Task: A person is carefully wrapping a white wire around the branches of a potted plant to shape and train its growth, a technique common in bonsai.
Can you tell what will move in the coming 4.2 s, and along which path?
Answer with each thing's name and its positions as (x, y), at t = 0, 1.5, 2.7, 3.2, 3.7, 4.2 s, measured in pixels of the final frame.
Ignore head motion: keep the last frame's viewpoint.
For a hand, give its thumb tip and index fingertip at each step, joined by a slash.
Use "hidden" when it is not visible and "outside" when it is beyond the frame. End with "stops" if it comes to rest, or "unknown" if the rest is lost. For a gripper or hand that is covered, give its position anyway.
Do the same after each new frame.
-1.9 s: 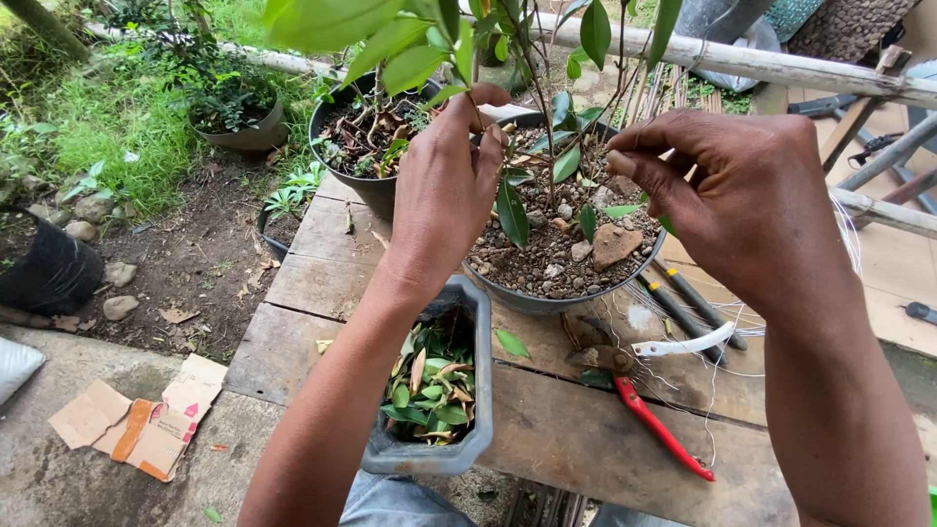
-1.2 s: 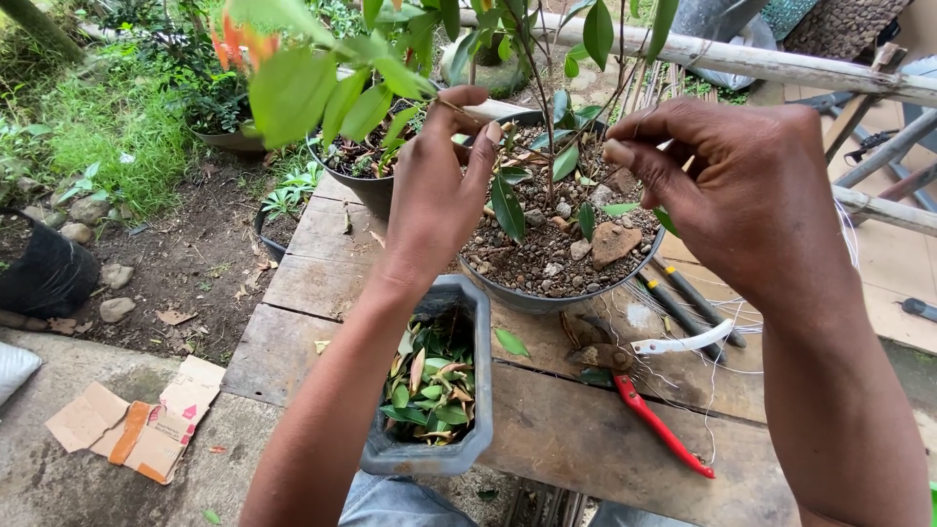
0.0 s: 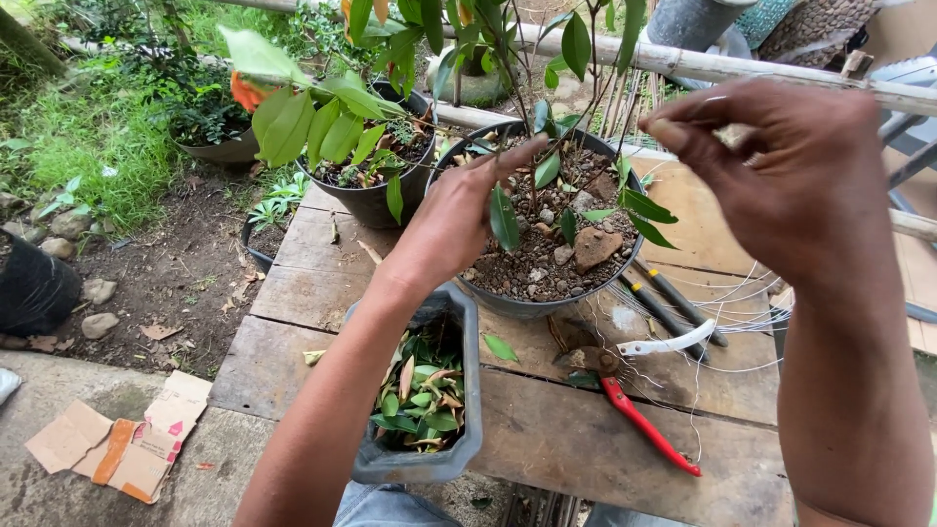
short white wire piece: (651, 120) (706, 90) (755, 70) (736, 72) (725, 127) (656, 159)
left hand: (478, 214)/(537, 137) (470, 224)/(552, 137) (468, 226)/(550, 142) (467, 229)/(548, 148) (459, 211)/(517, 144) (506, 323)/(494, 312)
right hand: (651, 123)/(659, 111) (727, 77)/(707, 110) (784, 17)/outside outside/(755, 40) (765, 101)/(736, 115) (643, 161)/(666, 147)

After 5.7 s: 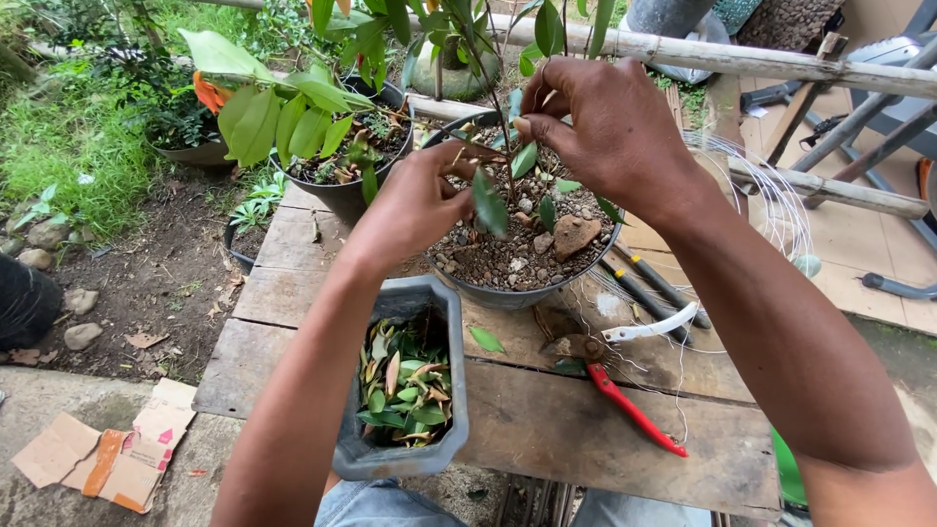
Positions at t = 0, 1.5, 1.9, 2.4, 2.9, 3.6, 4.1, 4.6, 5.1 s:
short white wire piece: (524, 117) (520, 115) (516, 113) (511, 105) (503, 101) (520, 36) (523, 46) (552, 78) (588, 115)
left hand: (479, 197)/(491, 181) (522, 170)/(516, 157) (529, 167)/(515, 157) (526, 172)/(516, 167) (524, 172)/(511, 166) (497, 158)/(511, 161) (533, 173)/(524, 166) stops
right hand: (520, 126)/(527, 116) (516, 116)/(523, 89) (537, 113)/(546, 118) (553, 129)/(516, 92) (553, 125)/(504, 88) outside outside (555, 36)/(590, 31) (586, 112)/(603, 102)

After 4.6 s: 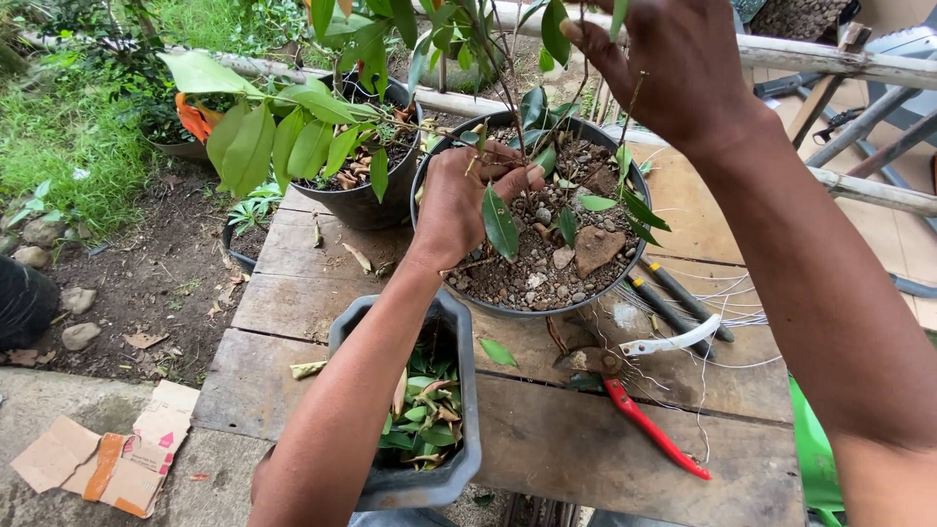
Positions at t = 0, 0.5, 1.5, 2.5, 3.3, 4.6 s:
short white wire piece: (564, 73) (602, 112) (626, 156) (641, 105) (638, 187) (546, 127)
left hand: (540, 173)/(526, 163) (542, 169)/(528, 164) (544, 169)/(536, 165) (540, 171)/(538, 174) (540, 178)/(536, 180) (547, 180)/(536, 167)
right hand: (568, 28)/(605, 21) (599, 109)/(617, 98) (739, 157)/(647, 152) (615, 138)/(595, 118) (573, 153)/(560, 145) (519, 115)/(527, 116)

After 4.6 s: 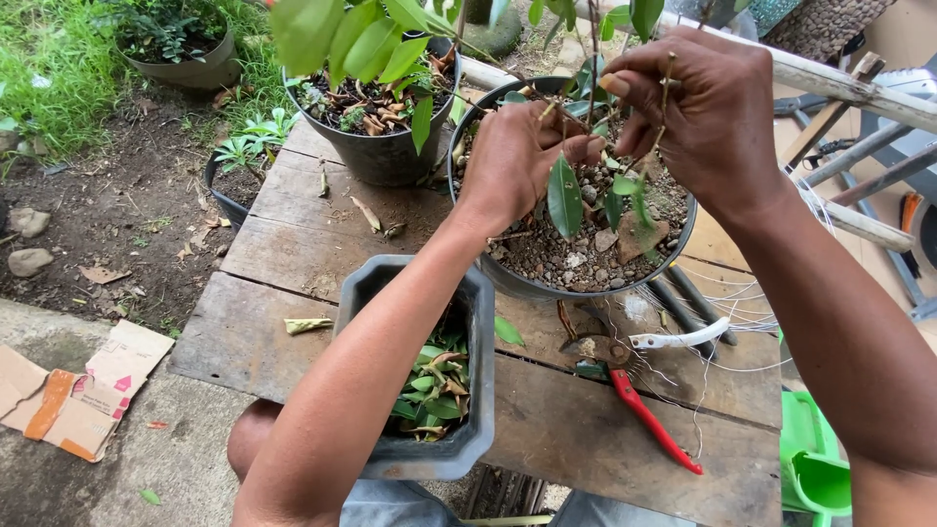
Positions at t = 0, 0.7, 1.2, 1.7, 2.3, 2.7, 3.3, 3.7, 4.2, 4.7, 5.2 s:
short white wire piece: (615, 97) (620, 76) (621, 76) (619, 78) (620, 100) (624, 103) (626, 107) (622, 122) (675, 110) (701, 98) (709, 195)
left hand: (599, 155)/(586, 141) (562, 137)/(584, 123) (598, 165)/(589, 141) (598, 161)/(589, 148) (604, 163)/(589, 144) (606, 162)/(593, 152) (604, 164)/(598, 146) (604, 158)/(595, 148) (597, 168)/(592, 150) (569, 151)/(576, 145) (587, 158)/(583, 158)
right hand: (597, 77)/(602, 80) (615, 61)/(636, 59) (628, 83)/(623, 59) (615, 121)/(615, 74) (633, 96)/(626, 112) (622, 96)/(648, 103) (658, 99)/(648, 107) (622, 125)/(656, 114) (687, 118)/(682, 105) (646, 116)/(650, 105) (647, 148)/(657, 134)

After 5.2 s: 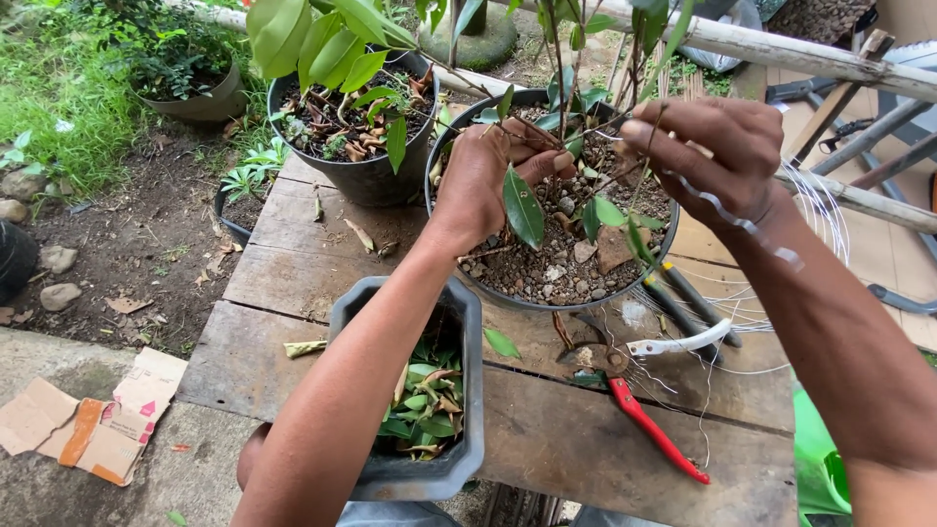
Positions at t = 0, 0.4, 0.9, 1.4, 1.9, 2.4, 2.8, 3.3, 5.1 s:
short white wire piece: (688, 187) (598, 138) (603, 106) (601, 92) (588, 83) (597, 96) (668, 80) (636, 73) (639, 38)
right hand: (622, 146)/(629, 131) (622, 150)/(611, 150) (610, 91)/(609, 87) (593, 68)/(633, 75) (582, 68)/(605, 49) (586, 77)/(610, 56) (710, 78)/(711, 76) (617, 74)/(638, 81) outside

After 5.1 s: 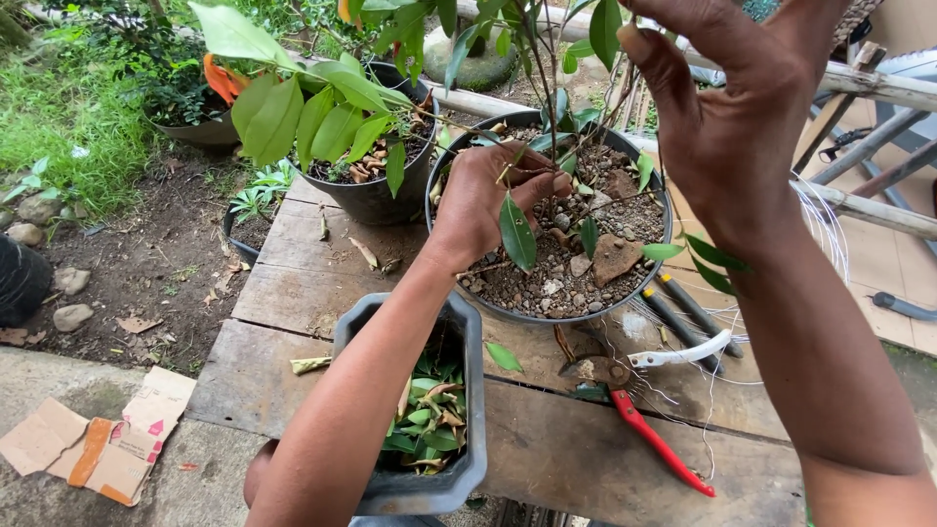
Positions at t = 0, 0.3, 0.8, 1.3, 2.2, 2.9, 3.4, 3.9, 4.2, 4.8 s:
short white wire piece: (621, 59) (597, 52) (572, 51) (608, 56) (613, 99) (563, 98) (560, 97) (559, 90) (560, 88) (629, 82)
left hand: (558, 179)/(551, 174) (566, 181)/(555, 179) (566, 183)/(553, 177) (565, 183)/(553, 182) (547, 177)/(540, 167) (429, 258)/(457, 260) (522, 163)/(525, 147) (536, 146)/(523, 146) (551, 147)/(520, 137) (559, 141)/(525, 143)

